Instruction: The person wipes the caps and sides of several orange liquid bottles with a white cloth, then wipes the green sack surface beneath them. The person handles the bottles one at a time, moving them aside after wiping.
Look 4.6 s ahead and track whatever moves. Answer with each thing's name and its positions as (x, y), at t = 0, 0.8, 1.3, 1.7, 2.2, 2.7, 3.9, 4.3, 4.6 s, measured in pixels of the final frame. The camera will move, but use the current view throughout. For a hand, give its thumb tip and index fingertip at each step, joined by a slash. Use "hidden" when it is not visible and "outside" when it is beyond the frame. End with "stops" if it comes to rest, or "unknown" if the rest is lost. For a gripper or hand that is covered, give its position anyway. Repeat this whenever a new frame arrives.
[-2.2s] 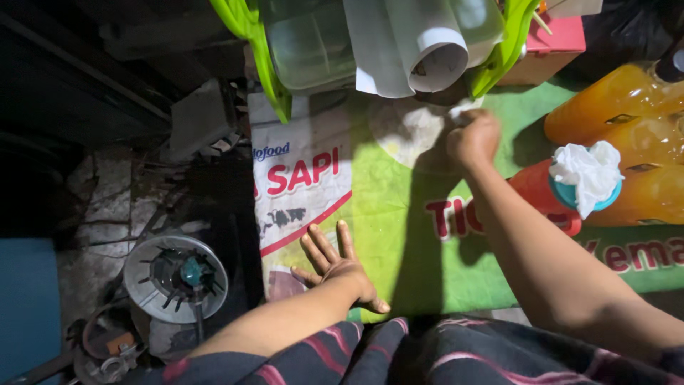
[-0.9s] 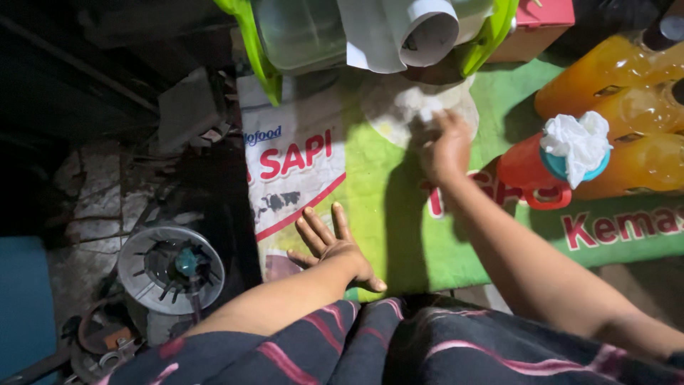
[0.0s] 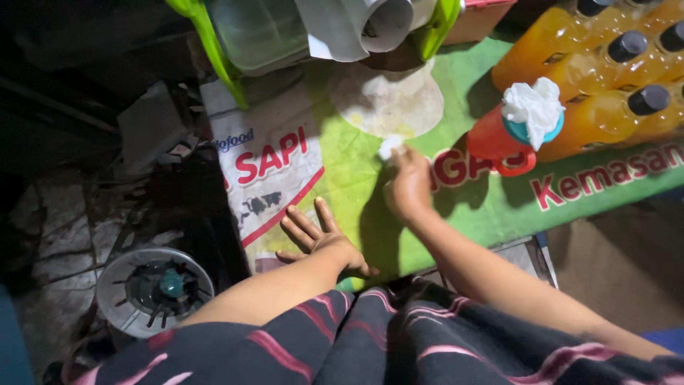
crumpled white wiping cloth: (390, 148) (364, 168) (331, 181) (363, 136) (405, 105) (415, 86) (387, 131) (347, 211) (361, 215)
left hand: (374, 272)/(312, 196) (376, 269)/(312, 197) (376, 266)/(316, 196) (378, 268)/(319, 198) (380, 269)/(318, 194) (382, 270)/(317, 194) (380, 275)/(317, 198) (358, 264)/(318, 198) (380, 272)/(313, 197)
right hand: (400, 177)/(395, 152) (387, 188)/(382, 165) (355, 185)/(345, 173) (377, 166)/(367, 138) (410, 108)/(415, 103) (421, 90)/(421, 88) (403, 167)/(394, 132) (358, 231)/(350, 215) (477, 193)/(492, 188)

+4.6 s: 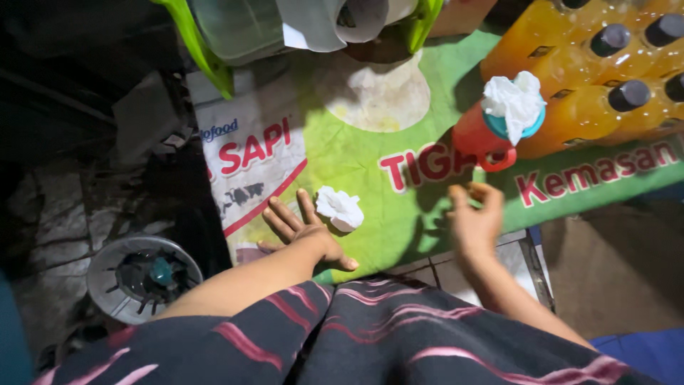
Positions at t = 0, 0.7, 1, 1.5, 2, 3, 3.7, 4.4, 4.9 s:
crumpled white wiping cloth: (339, 209) (339, 209) (339, 209) (339, 209) (321, 196) (430, 170) (367, 208) (323, 242) (274, 227)
red mug with tissue-topped teal lid: (493, 129) (480, 88) (483, 57) (475, 54) stops
left hand: (356, 265)/(294, 190) (357, 267)/(295, 191) (357, 266)/(295, 190) (357, 266)/(296, 189) (331, 251)/(298, 189) (349, 266)/(290, 192) (241, 274)/(233, 252) (221, 278)/(219, 256) (223, 268)/(225, 256)
right hand: (455, 189)/(471, 185) (487, 117)/(485, 119) (487, 83)/(487, 88) (482, 99)/(499, 95) (322, 217)/(316, 197) (432, 184)/(429, 170) (367, 231)/(366, 207) (315, 267)/(318, 246) (284, 240)/(276, 251)

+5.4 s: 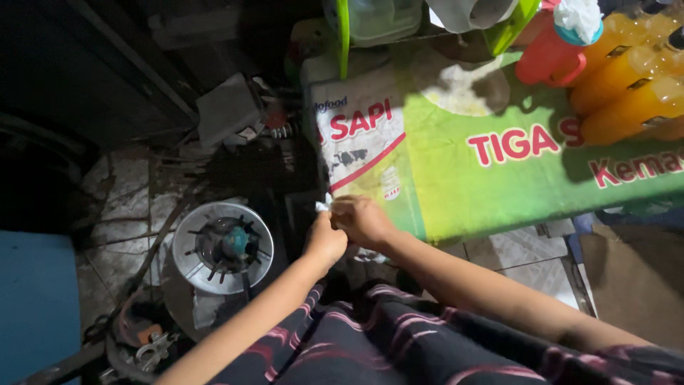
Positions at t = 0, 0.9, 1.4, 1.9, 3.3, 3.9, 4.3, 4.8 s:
crumpled white wiping cloth: (325, 204) (409, 125) (315, 176) (378, 124) (363, 92) (396, 115) (386, 177) (545, 159)
left hand: (341, 228)/(338, 214) (394, 247)/(353, 197) (394, 251)/(356, 204) (397, 240)/(351, 191) (395, 244)/(352, 189) (392, 250)/(354, 205) (397, 252)/(358, 218) (403, 210)/(370, 187)
right hand: (346, 217)/(343, 202) (410, 136)/(411, 125) (331, 190)/(327, 177) (391, 119)/(385, 125) (373, 108)/(371, 104) (409, 113)/(403, 118) (396, 181)/(388, 173) (589, 145)/(548, 147)

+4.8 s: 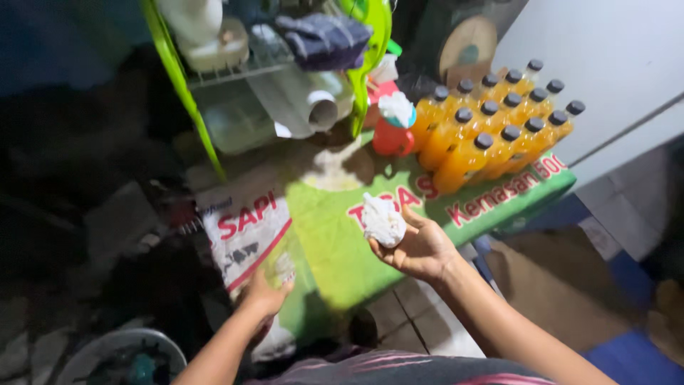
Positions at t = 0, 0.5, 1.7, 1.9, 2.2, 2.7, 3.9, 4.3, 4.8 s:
crumpled white wiping cloth: (383, 220) (391, 212) (439, 187) (429, 207) (410, 214) (413, 253) (464, 207) (372, 255) (459, 214)
left hand: (298, 285)/(266, 270) (368, 222)/(366, 216) (438, 190)/(431, 189) (430, 206)/(428, 200) (404, 223)/(407, 212) (371, 261)/(338, 241) (349, 283)/(286, 243) (351, 287)/(286, 245) (348, 282)/(284, 240)
right hand: (405, 205)/(380, 212) (416, 217)/(403, 210) (453, 197)/(437, 181) (447, 196)/(432, 186) (429, 230)/(427, 194) (417, 264)/(412, 258) (468, 212)/(465, 202) (394, 273)/(377, 253) (462, 223)/(460, 213)

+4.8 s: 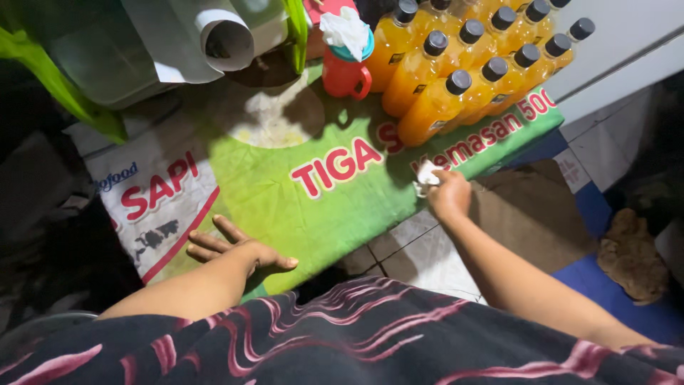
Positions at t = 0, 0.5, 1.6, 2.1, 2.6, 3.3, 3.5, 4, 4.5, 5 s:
crumpled white wiping cloth: (427, 175) (377, 194) (481, 142) (460, 159) (465, 147) (500, 128) (451, 159) (499, 134) (520, 119) (539, 128)
left hand: (291, 262)/(211, 218) (342, 229)/(300, 161) (392, 214)/(324, 159) (391, 216)/(324, 160) (390, 215)/(323, 160) (458, 175)/(407, 175) (450, 167)/(424, 175) (448, 173)/(430, 185) (451, 177)/(438, 192) (497, 153)/(458, 166)
right hand: (430, 186)/(429, 174) (386, 204)/(378, 195) (489, 148)/(483, 136) (468, 164)/(463, 149) (484, 159)/(477, 143) (504, 130)/(501, 124) (468, 170)/(459, 156) (508, 136)/(505, 128) (527, 124)/(521, 115) (549, 133)/(540, 121)

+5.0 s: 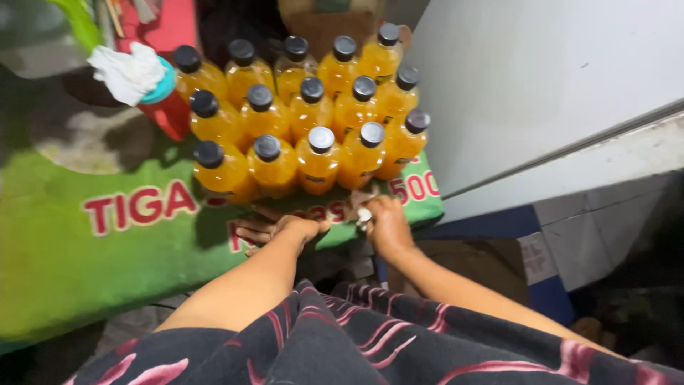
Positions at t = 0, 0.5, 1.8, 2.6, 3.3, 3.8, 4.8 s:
crumpled white wiping cloth: (363, 214) (382, 205) (398, 189) (409, 185) (410, 147) (411, 119) (424, 175)
left hand: (328, 226)/(297, 225) (351, 223)/(346, 231) (346, 227)/(334, 234) (352, 228)/(335, 233) (350, 230)/(334, 227) (349, 224)/(333, 228) (353, 224)/(339, 230)
right hand: (372, 222)/(366, 207) (394, 220)/(387, 206) (405, 198)/(411, 183) (414, 190)/(418, 176) (386, 84)/(388, 82) (409, 140)/(409, 135) (429, 185)/(427, 180)

